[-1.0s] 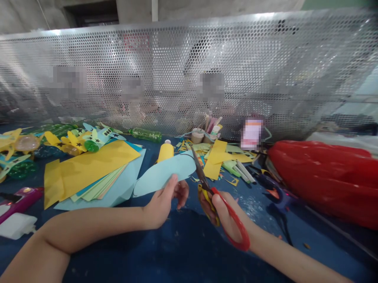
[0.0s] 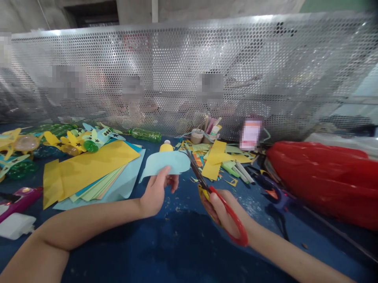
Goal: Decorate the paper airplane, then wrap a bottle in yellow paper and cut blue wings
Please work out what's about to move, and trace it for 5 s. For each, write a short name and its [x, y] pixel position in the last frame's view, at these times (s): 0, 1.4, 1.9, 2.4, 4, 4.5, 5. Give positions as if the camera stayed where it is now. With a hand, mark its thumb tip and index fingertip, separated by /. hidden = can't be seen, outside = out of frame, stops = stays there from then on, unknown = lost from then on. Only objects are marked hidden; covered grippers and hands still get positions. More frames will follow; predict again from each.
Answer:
light blue paper strip with rounded ends: [165, 162] [163, 155] [164, 156] [167, 159] [170, 161] [182, 174] [185, 182]
scissors with red and yellow handles: [209, 193] [206, 191] [206, 192] [206, 192] [211, 182] [211, 179] [214, 179]
left hand: [171, 165]/[177, 176] [171, 154]/[174, 162] [176, 156]/[175, 161] [181, 160]/[178, 166] [184, 165]/[184, 166] [183, 163]/[183, 159] [188, 171]/[184, 157]
right hand: [207, 190]/[215, 210] [201, 190]/[214, 210] [202, 192]/[203, 214] [203, 194]/[202, 211] [202, 180]/[209, 200] [191, 193]/[208, 193] [212, 174]/[200, 191]

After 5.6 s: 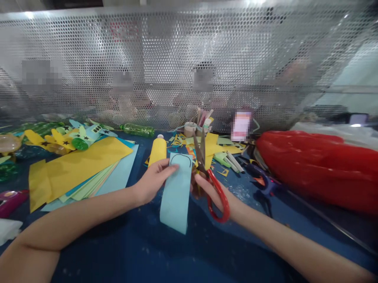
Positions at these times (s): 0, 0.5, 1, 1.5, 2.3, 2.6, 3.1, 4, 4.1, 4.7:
light blue paper strip with rounded ends: [177, 192] [171, 200] [179, 208] [178, 208] [174, 212] [175, 212] [187, 215] [177, 212] [179, 214] [167, 209]
scissors with red and yellow handles: [205, 175] [200, 177] [200, 180] [200, 182] [199, 186] [198, 186] [200, 188] [199, 185] stops
left hand: [183, 163]/[182, 168] [174, 155]/[173, 159] [176, 159]/[175, 166] [174, 160]/[174, 164] [178, 164]/[176, 169] [178, 164]/[177, 168] [181, 165]/[180, 166] [179, 163]/[179, 165] stops
right hand: [191, 176]/[192, 189] [201, 166]/[194, 190] [196, 175]/[205, 197] [193, 181]/[201, 201] [189, 186]/[199, 201] [188, 187]/[198, 201] [191, 183]/[204, 202] [193, 183]/[205, 203] [194, 182]/[205, 204] [193, 181]/[205, 200]

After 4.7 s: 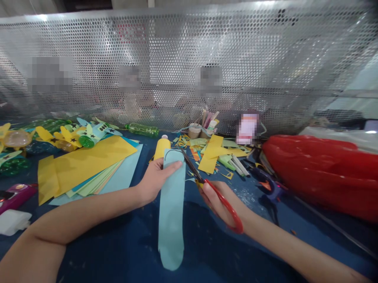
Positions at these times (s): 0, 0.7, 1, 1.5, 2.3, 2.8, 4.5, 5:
light blue paper strip with rounded ends: [171, 208] [162, 193] [168, 191] [172, 177] [170, 163] [164, 166] [160, 171] [160, 168]
scissors with red and yellow handles: [204, 185] [205, 178] [205, 178] [207, 187] [212, 183] [207, 184] [208, 183] [207, 181]
left hand: [184, 162]/[182, 165] [180, 159]/[175, 151] [175, 160]/[172, 150] [201, 202]/[196, 207] [191, 198]/[183, 164] [187, 182]/[184, 165] [174, 167]/[193, 183] [173, 164]/[189, 180]
right hand: [198, 181]/[210, 201] [200, 175]/[213, 195] [200, 174]/[212, 195] [200, 187]/[211, 206] [220, 178]/[211, 202] [210, 178]/[208, 203] stops

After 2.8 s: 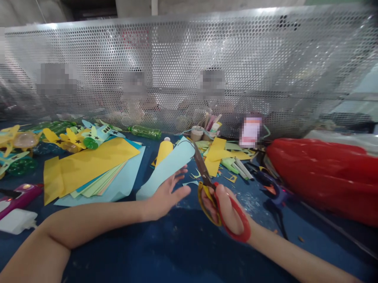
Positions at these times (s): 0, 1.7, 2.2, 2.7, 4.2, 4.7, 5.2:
light blue paper strip with rounded ends: [167, 168] [163, 173] [164, 170] [164, 169] [164, 161] [159, 163] [155, 160]
left hand: [191, 185]/[187, 168] [178, 170]/[196, 186] [177, 166]/[193, 183] [175, 164]/[190, 180] [175, 161]/[180, 167] [175, 161]/[182, 170] [174, 158]/[179, 163]

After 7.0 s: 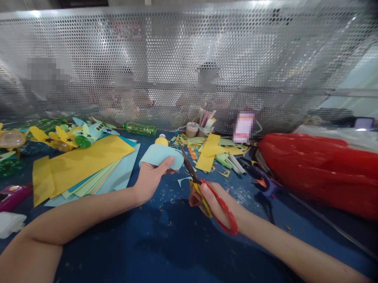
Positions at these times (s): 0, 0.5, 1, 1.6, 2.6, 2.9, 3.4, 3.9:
left hand: [174, 156]/[174, 156] [174, 157]/[173, 156] [173, 157]/[173, 156] [172, 156]/[172, 156] [170, 154]/[170, 154] [168, 151]/[168, 149] [172, 155]/[172, 154] [173, 157]/[174, 156]
right hand: [197, 182]/[193, 206] [198, 182]/[204, 204] [198, 182]/[205, 203] [197, 182]/[207, 203] [194, 183]/[207, 202] [194, 184]/[207, 200] [195, 186]/[196, 206] [196, 185]/[196, 204]

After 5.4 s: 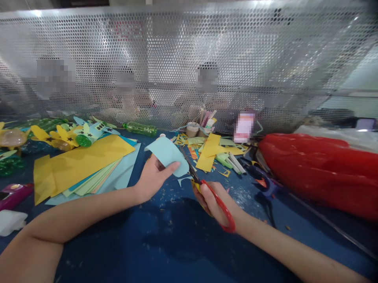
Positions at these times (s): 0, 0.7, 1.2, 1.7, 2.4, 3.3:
light blue paper strip with rounded ends: [167, 153] [168, 169] [182, 218] [183, 218] [185, 218] [178, 220]
scissors with red and yellow handles: [201, 185] [205, 171] [213, 168] [211, 170] [209, 171] [207, 172]
left hand: [180, 162]/[175, 149] [186, 186]/[187, 162] [183, 202]/[203, 201] [186, 178]/[185, 186] [185, 182]/[181, 184] [186, 179]/[183, 182]
right hand: [197, 181]/[206, 203] [186, 184]/[189, 181] [197, 170]/[199, 170] unknown

